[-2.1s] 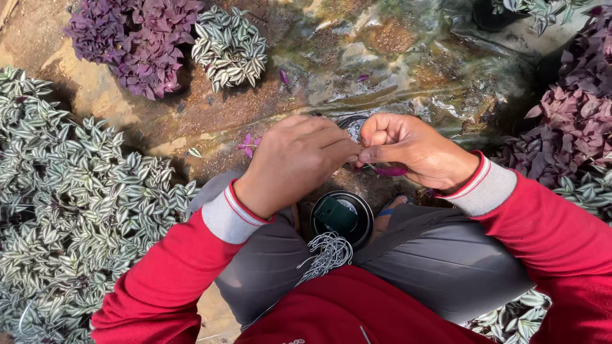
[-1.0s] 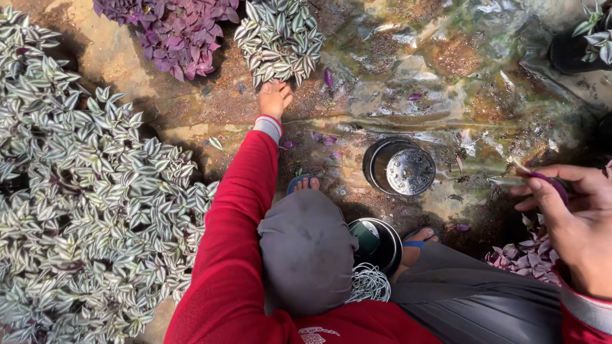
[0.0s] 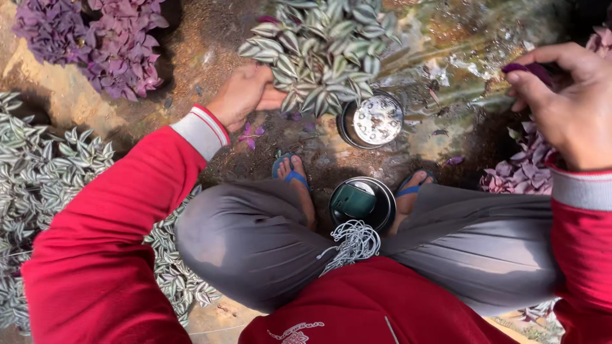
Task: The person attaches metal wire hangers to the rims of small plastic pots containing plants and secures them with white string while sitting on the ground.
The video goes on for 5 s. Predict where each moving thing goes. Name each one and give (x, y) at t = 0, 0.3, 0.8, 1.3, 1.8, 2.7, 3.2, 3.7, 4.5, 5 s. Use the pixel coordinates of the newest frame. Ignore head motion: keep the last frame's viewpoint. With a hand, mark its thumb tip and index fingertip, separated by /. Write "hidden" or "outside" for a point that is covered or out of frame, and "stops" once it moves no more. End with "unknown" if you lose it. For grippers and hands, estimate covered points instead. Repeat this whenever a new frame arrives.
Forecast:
striped green plant in black pot: (323, 53) (401, 93) (399, 110) stops
purple and green plant cutting: (528, 71) (548, 72) (512, 99) (429, 133) (412, 132) (426, 139) (421, 131) (430, 115) (391, 132) (393, 123)
left hand: (272, 72)/(287, 79) (335, 102)/(338, 107) (340, 111)/(345, 109) (319, 99)/(323, 88) (383, 137)/(376, 130) (396, 139)/(393, 133) (393, 135)/(398, 120) (393, 125)/(391, 112) (353, 142)/(347, 141) (353, 139)/(351, 135)
right hand: (515, 74)/(523, 68) (533, 83)/(540, 70) (506, 106)/(510, 98) (437, 140)/(439, 126) (414, 141)/(414, 126) (414, 161)/(423, 104) (405, 148)/(406, 116) (411, 123)/(413, 112) (383, 143)/(377, 127) (390, 134)/(386, 120)

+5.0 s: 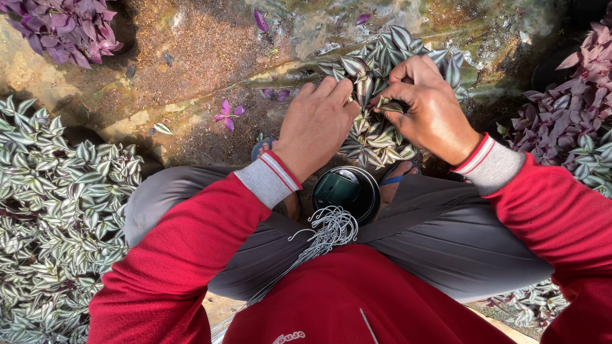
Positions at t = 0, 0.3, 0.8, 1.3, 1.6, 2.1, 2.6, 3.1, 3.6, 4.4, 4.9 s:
purple and green plant cutting: (389, 105) (383, 101) (386, 96) (398, 97) (389, 108) (393, 109) (393, 106) (386, 109) hidden hidden (379, 95)
left hand: (347, 120)/(344, 116) (356, 104)/(356, 99) (354, 106)/(347, 110) (358, 108)/(364, 109) (352, 108)/(360, 104) (361, 105)/(360, 105) (362, 105)/(362, 103) (362, 102)/(363, 102) (365, 123)/(367, 121) (326, 126)/(339, 120) (323, 116)/(334, 110)
right hand: (385, 117)/(383, 101) (372, 119)/(377, 99) (381, 114)/(378, 92) (388, 116)/(393, 95) (383, 125)/(381, 106) (390, 123)/(380, 102) (388, 123)/(378, 101) (389, 121)/(376, 103) (390, 117)/(384, 104) (391, 122)/(367, 110) (439, 90)/(423, 72)

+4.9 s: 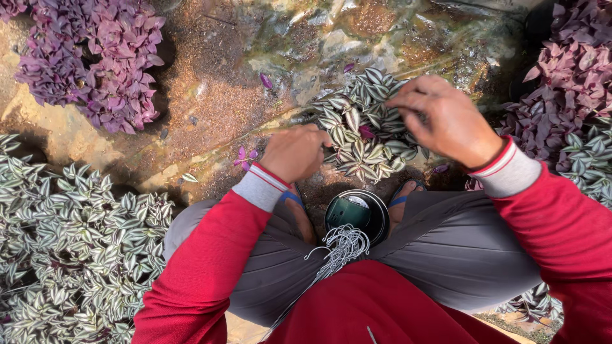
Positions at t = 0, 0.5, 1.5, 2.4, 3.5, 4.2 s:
striped green plant in black pot: (368, 122) (368, 122) (379, 109) (381, 111) (391, 115) (391, 115)
left hand: (315, 152)/(325, 146) (298, 144)/(305, 137) (338, 141)/(341, 141) (335, 135)/(334, 137) (353, 164)/(363, 153) (365, 240)/(366, 234)
right hand: (405, 118)/(389, 106) (386, 123)/(380, 113) (370, 149)/(360, 138) (370, 152)/(349, 144) (356, 247)/(348, 239) (361, 254)/(361, 250)

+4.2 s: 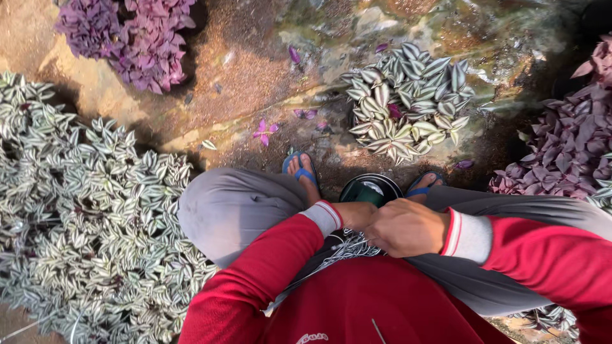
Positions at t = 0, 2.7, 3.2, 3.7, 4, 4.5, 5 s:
metal wire hanger with hook: hidden (321, 84) (516, 12) (322, 16) (301, 19) outside outside
left hand: (379, 233)/(381, 228) (465, 61)/(458, 52) outside outside outside outside outside

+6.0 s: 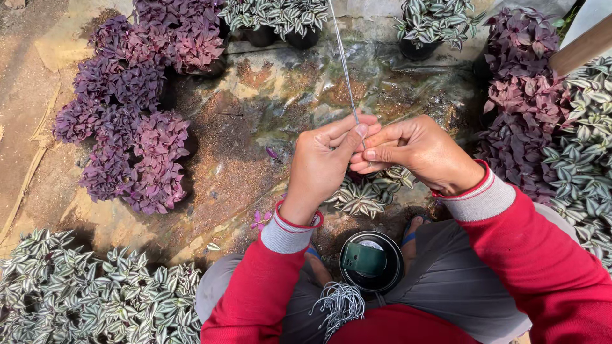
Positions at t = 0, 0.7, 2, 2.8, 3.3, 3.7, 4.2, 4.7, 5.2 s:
metal wire hanger with hook: (348, 86) (329, 87) (433, 105) (318, 105) (327, 107) (358, 105) (359, 107) (332, 95) (318, 50)
left hand: (361, 128)/(371, 118) (350, 151)/(368, 117) (351, 169)/(356, 168) (327, 122)/(327, 122) (323, 111)/(327, 101) (350, 133)/(355, 109) (344, 132)/(345, 118) (297, 122)/(295, 110) (259, 80)/(253, 72)
right hand: (372, 151)/(361, 149) (368, 171)/(353, 166) (607, 36)/(545, 52) (401, 105)/(392, 107) (416, 86)/(401, 88) (419, 87)/(403, 87) (371, 123)/(371, 112) (380, 161)/(375, 155) (550, 143)/(554, 125)

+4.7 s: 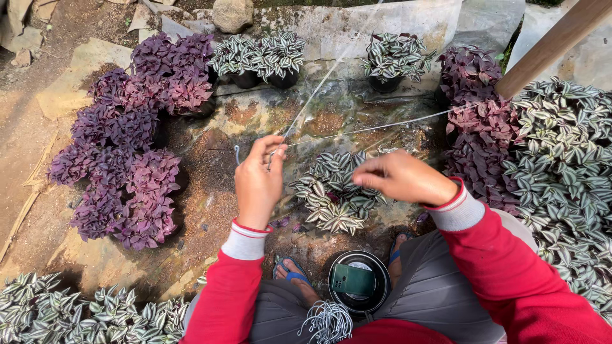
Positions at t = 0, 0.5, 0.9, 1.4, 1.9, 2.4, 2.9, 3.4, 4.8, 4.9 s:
striped green plant in black pot: (338, 191) (338, 191) (338, 191) (338, 191) (338, 191) (338, 191) (328, 170) (321, 158) (315, 145) (313, 145)
metal wire hanger with hook: (311, 124) (291, 87) (292, 92) (331, 146) (322, 140) (317, 148) (321, 147) (332, 143) (323, 130) (322, 130)
left hand: (281, 150)/(279, 139) (241, 116)/(235, 110) (219, 92)/(223, 90) (298, 104)/(293, 103) (282, 135)/(279, 124) (350, 237)/(344, 231) (343, 225)/(343, 220) (329, 188)/(329, 189) (333, 181)/(335, 166) (335, 182)/(336, 168)
right hand: (359, 180)/(356, 175) (491, 155)/(490, 140) (420, 161)/(422, 145) (378, 232)/(389, 236) (382, 228)/(388, 229) (377, 224)/(382, 224) (376, 227)/(380, 226) (372, 207)/(375, 207) (360, 184)/(355, 173) (358, 184)/(354, 173)

